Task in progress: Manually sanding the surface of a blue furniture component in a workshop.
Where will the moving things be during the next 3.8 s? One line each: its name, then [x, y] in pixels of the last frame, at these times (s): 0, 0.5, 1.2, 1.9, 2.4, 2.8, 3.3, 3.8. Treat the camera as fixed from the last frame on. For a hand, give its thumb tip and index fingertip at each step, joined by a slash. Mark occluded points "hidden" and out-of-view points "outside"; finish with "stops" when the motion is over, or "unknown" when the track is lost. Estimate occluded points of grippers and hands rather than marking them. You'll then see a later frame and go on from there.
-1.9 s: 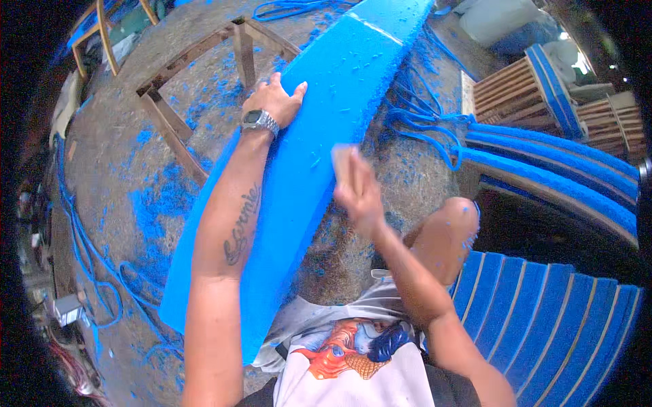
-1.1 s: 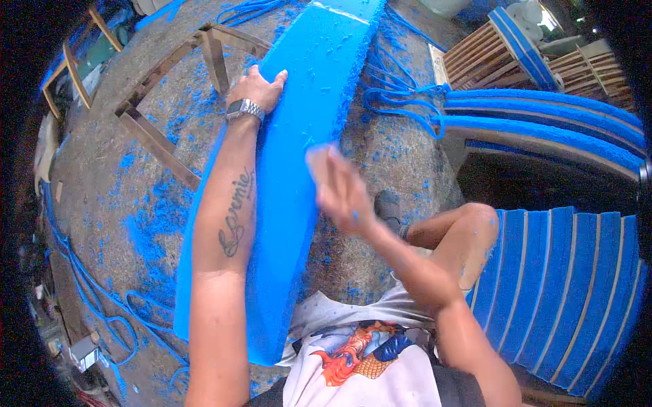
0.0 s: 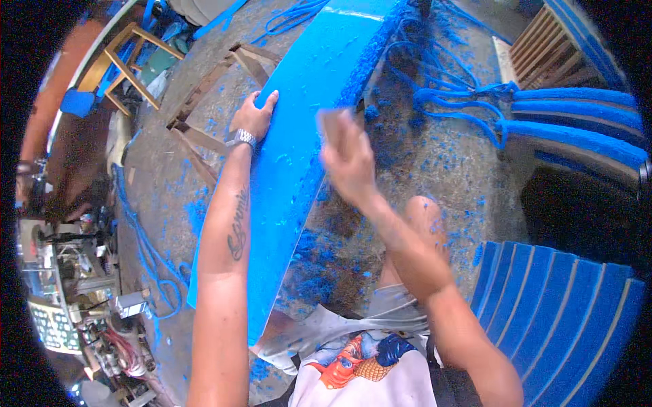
wooden sanding block: [336, 130] [346, 112] [321, 223] [328, 194] [306, 250] [299, 228] [280, 285] [296, 262]
long blue foam-covered board: [301, 132] [300, 129] [297, 127] [305, 143] [309, 151] [306, 155] [304, 143] [299, 138]
left hand: [276, 95]/[254, 94] [271, 95]/[251, 96] [257, 149]/[231, 133] [274, 136]/[246, 121] [279, 132]/[252, 117] [278, 130]/[251, 116] [270, 130]/[245, 118] [267, 131]/[242, 119]
right hand: [314, 178]/[321, 144] [332, 139]/[354, 117] [316, 218]/[330, 184] [322, 212]/[337, 188] [297, 255]/[322, 223] [295, 252]/[315, 217] [283, 286]/[285, 252] [297, 250]/[317, 215]

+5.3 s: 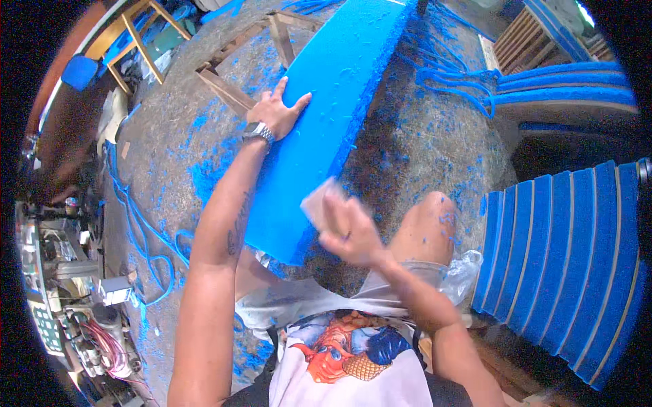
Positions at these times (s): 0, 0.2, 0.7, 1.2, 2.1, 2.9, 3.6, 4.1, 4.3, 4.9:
wooden sanding block: [325, 208] [349, 133] [326, 198] [313, 223] [337, 177] [345, 170] [310, 271] [338, 216] [345, 153] [308, 269]
long blue foam-covered board: [328, 102] [325, 107] hidden hidden [323, 120] [324, 114] [316, 121] stops
right hand: [324, 213]/[335, 174] [339, 166]/[356, 136] [329, 213]/[330, 173] [328, 228]/[317, 192] [325, 221]/[334, 185] [326, 211]/[342, 173] [306, 271]/[315, 232] [324, 232]/[342, 197] [333, 182]/[354, 158] [303, 274]/[313, 230]

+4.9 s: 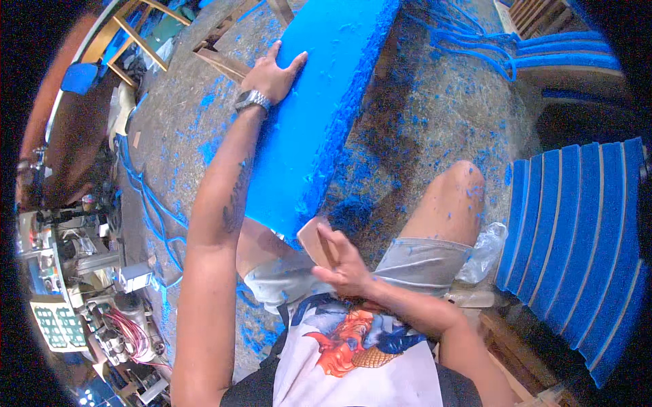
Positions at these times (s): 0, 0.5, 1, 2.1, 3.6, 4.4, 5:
wooden sanding block: [318, 242] [340, 202] [337, 180] [340, 200] [340, 236] [317, 255] [336, 222]
long blue foam-covered board: [321, 81] [327, 80] [325, 89] [325, 96] [317, 107] [320, 102] [326, 89]
right hand: [313, 248]/[322, 199] [331, 216]/[344, 171] [320, 231]/[335, 186] [320, 247]/[335, 206] [343, 258]/[331, 233] [312, 268]/[328, 225] [325, 253]/[335, 205]

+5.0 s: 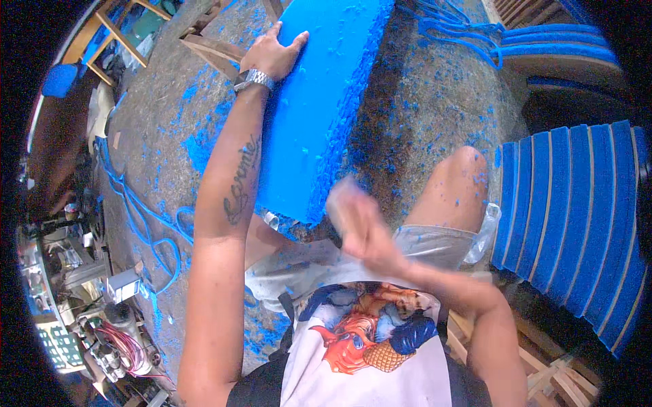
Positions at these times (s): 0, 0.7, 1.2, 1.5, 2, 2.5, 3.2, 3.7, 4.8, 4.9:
wooden sanding block: [345, 206] [336, 194] [325, 258] [318, 235] [324, 223] [362, 104] [317, 205] [320, 246] [361, 216] [389, 185]
long blue foam-covered board: [324, 71] [324, 72] [337, 72] [342, 66] [336, 71] [327, 69] [321, 57] [308, 74] [348, 7] outside
left hand: [306, 36]/[274, 24] [306, 37]/[274, 23] [306, 33]/[273, 24] [307, 33]/[276, 21] [309, 34]/[278, 21] [307, 36]/[275, 24] [304, 36]/[272, 26] [303, 37]/[270, 25] [319, 57]/[289, 34] [331, 80]/[302, 45]
right hand: [336, 240]/[343, 188] [327, 212]/[342, 174] [322, 266]/[333, 214] [322, 266]/[319, 224] [324, 263]/[323, 228] [343, 153]/[364, 114] [338, 191]/[314, 163] [319, 256]/[326, 208] [358, 239]/[361, 198] [383, 213]/[390, 177]

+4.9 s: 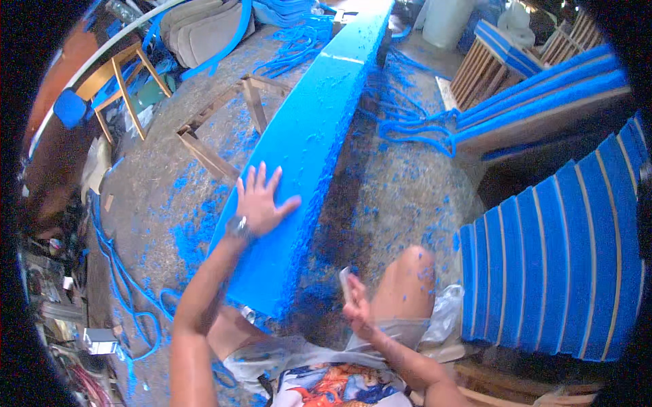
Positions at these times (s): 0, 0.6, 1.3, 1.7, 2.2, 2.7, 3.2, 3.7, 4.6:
wooden sanding block: [347, 286] [425, 252] [454, 312] [277, 246] [196, 277] [189, 38] [224, 34] [252, 33] hidden
long blue foam-covered board: [321, 112] [343, 68] stops
left hand: [297, 202]/[275, 169] [290, 256]/[284, 222] [66, 349]/[87, 351] [112, 317]/[119, 322] [102, 242]/[107, 250] [106, 126]/[109, 140] unknown
right hand: [343, 309]/[349, 279] [423, 259]/[431, 249] [442, 322]/[461, 305] [256, 282]/[302, 242] [170, 267]/[199, 260] [172, 44]/[200, 41] [172, 99]/[183, 111] [243, 33]/[245, 40] [271, 15]/[271, 22]

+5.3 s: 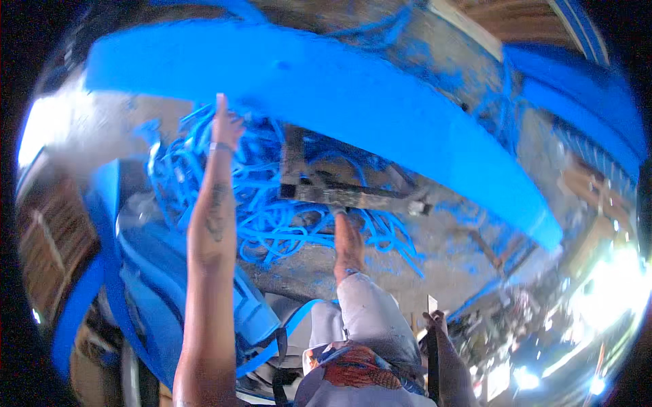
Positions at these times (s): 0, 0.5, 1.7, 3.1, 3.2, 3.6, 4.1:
wooden sanding block: [432, 306] [407, 306] [380, 337] [504, 307] [516, 298] [529, 286] [546, 285]
long blue foam-covered board: [336, 92] [375, 152] [468, 149] stops
left hand: [219, 96]/[227, 105] [214, 142]/[224, 140] [299, 264]/[285, 255] [479, 251]/[481, 241] [465, 263]/[460, 256] [461, 284]/[465, 278] [512, 252]/[498, 244]
right hand: [420, 312]/[428, 308] [395, 314]/[405, 315] [376, 341]/[375, 338] [502, 311]/[498, 310] [513, 303]/[511, 302] [526, 295]/[525, 291] [544, 286]/[541, 286]

